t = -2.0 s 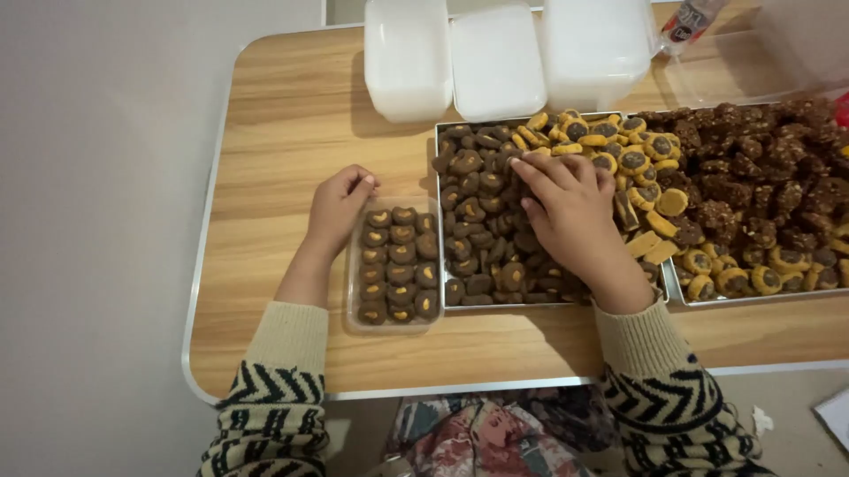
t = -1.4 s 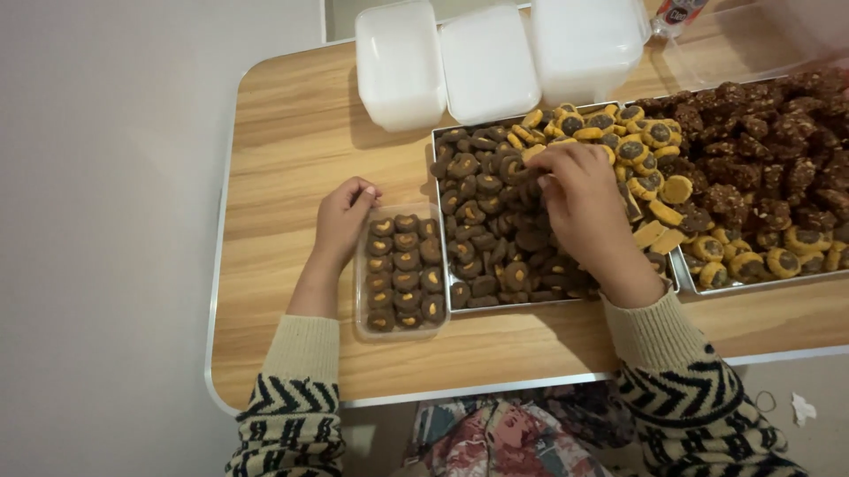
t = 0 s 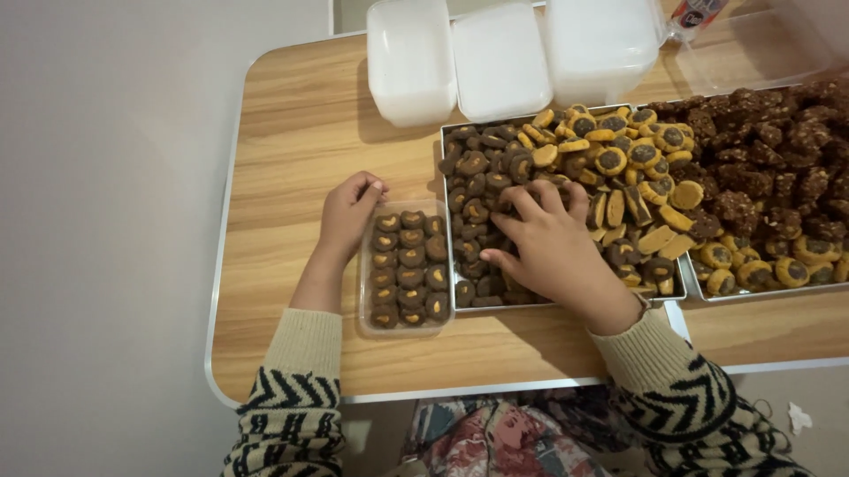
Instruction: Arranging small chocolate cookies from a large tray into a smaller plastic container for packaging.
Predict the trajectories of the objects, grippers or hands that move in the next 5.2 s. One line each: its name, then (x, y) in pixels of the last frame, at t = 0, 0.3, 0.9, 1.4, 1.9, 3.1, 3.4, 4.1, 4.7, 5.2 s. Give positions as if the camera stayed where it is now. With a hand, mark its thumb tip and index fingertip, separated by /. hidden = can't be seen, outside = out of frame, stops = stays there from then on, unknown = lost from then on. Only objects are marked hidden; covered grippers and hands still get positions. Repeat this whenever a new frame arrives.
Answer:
round chocolate cookie with nut: hidden hidden hidden hidden hidden (546, 186) (540, 191) (436, 217) hidden hidden
right hand: (488, 255)/(502, 223) (490, 253)/(501, 217) (537, 196)/(542, 173) (541, 181)/(537, 175) (535, 197)/(540, 176) (542, 198)/(545, 167) (546, 195)/(570, 156) (448, 214)/(438, 209) (444, 216)/(434, 228) (440, 233)/(432, 224)

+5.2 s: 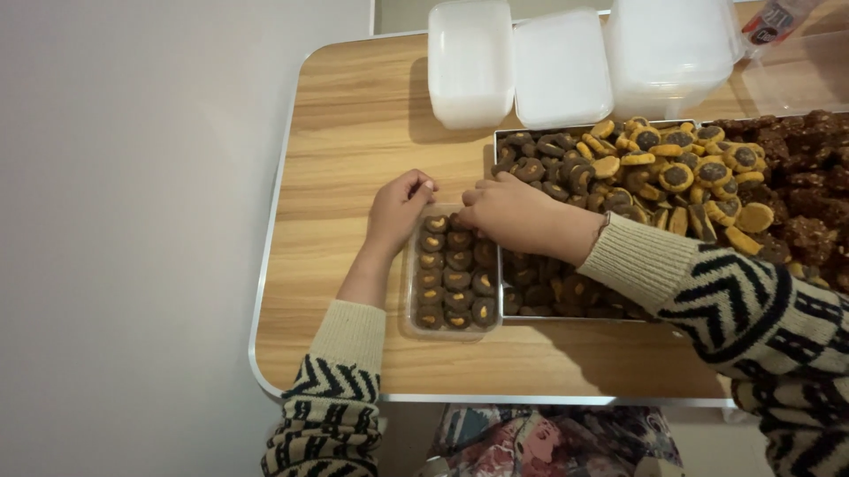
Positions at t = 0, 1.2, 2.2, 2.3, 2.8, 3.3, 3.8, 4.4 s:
round chocolate cookie: hidden hidden hidden hidden hidden hidden (624, 224) (638, 196)
right hand: (484, 234)/(477, 224) (678, 182)/(676, 176) (631, 220)/(619, 196) (624, 219)/(617, 195) (651, 200)/(647, 189) (621, 227)/(615, 196) (616, 239)/(609, 212) (647, 203)/(649, 192)

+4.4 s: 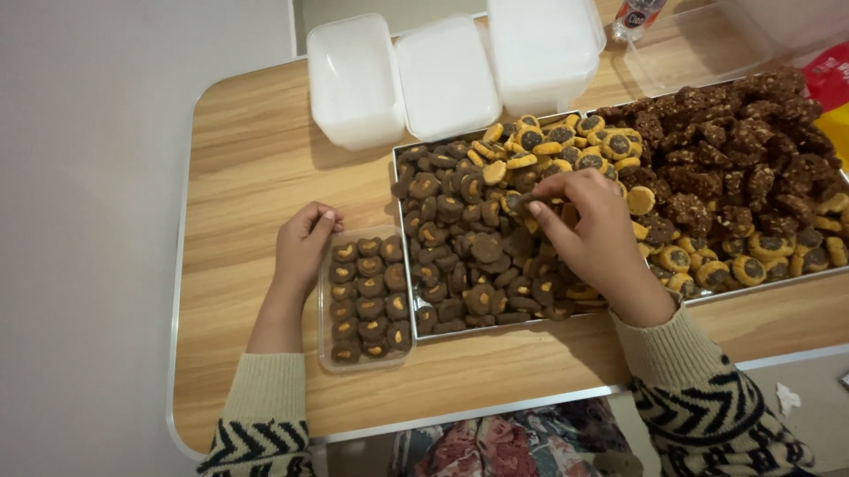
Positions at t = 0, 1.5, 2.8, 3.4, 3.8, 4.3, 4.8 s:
right hand: (534, 208)/(534, 197) (541, 246)/(551, 231) (563, 316)/(526, 249) (556, 305)/(554, 267) (557, 305)/(567, 268) (553, 302)/(563, 270) (555, 303)/(562, 275)

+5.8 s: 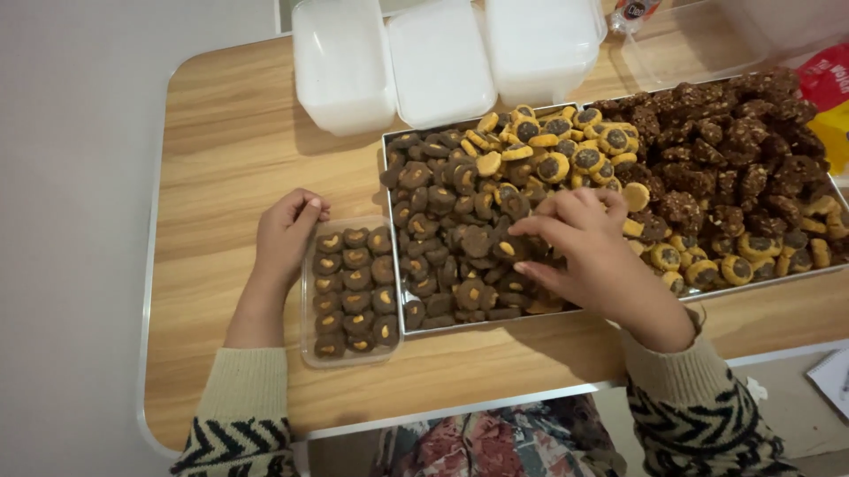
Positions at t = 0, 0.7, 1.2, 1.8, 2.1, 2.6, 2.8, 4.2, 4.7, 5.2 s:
round chocolate cookie with nut: (508, 245) (508, 243) (511, 239) (511, 235) (412, 276) (353, 305) (357, 325) (364, 341) stops
right hand: (519, 269)/(514, 236) (516, 260)/(518, 234) (521, 250)/(519, 228) (514, 250)/(525, 214) (424, 286)/(419, 257) (372, 318)/(359, 289) (373, 337)/(363, 308) (378, 350)/(374, 333) (379, 338)/(385, 334) (387, 327)/(380, 333)

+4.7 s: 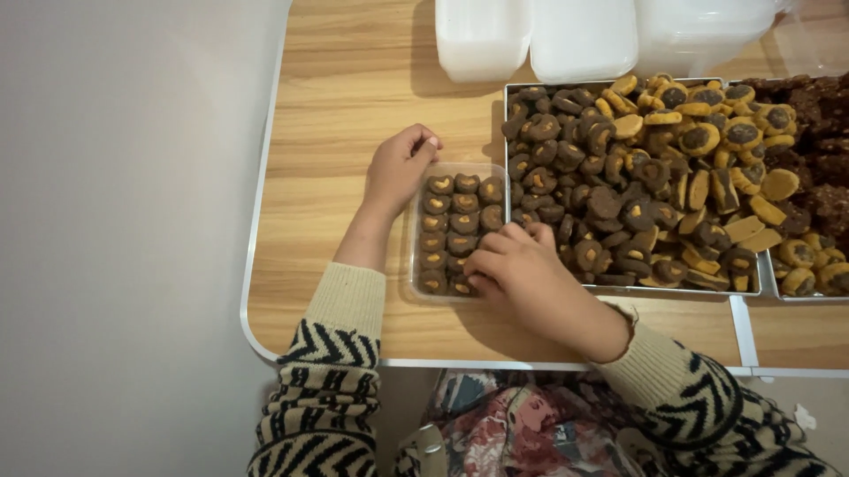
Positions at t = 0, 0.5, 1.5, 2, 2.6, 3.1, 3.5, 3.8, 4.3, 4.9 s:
round chocolate cookie with nut: (590, 256) (590, 256) (590, 256) (590, 256) (579, 253) (635, 211) (658, 172) hidden hidden hidden
right hand: (474, 282)/(481, 278) (486, 271)/(477, 276) (687, 146)/(673, 141) (627, 202)/(618, 200) (585, 271)/(576, 249) (624, 223)/(628, 206) (644, 181)/(658, 169) (569, 245)/(565, 221) (568, 234)/(572, 223) (619, 217)/(613, 190)

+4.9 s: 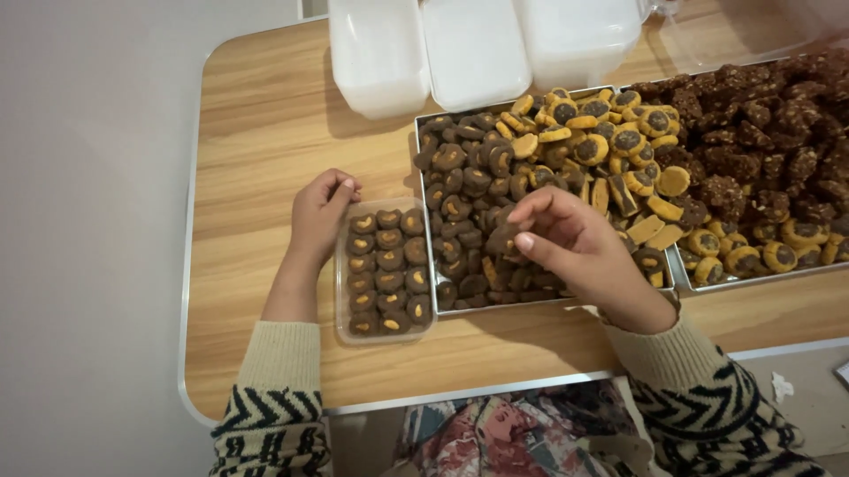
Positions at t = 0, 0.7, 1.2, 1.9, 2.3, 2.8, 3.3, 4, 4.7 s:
round chocolate cookie: (504, 241) (516, 217) (537, 189) hidden hidden hidden hidden hidden hidden
round chocolate cookie: hidden hidden hidden (544, 272) (546, 273) (532, 262) (417, 296) (414, 318) (418, 314)
right hand: (522, 241)/(514, 216) (533, 215)/(524, 190) (555, 189)/(545, 173) (552, 273)/(554, 259) (556, 283)/(556, 271) (545, 271)/(548, 257) (430, 303)/(416, 288) (416, 313)/(422, 323) (422, 319)/(423, 313)

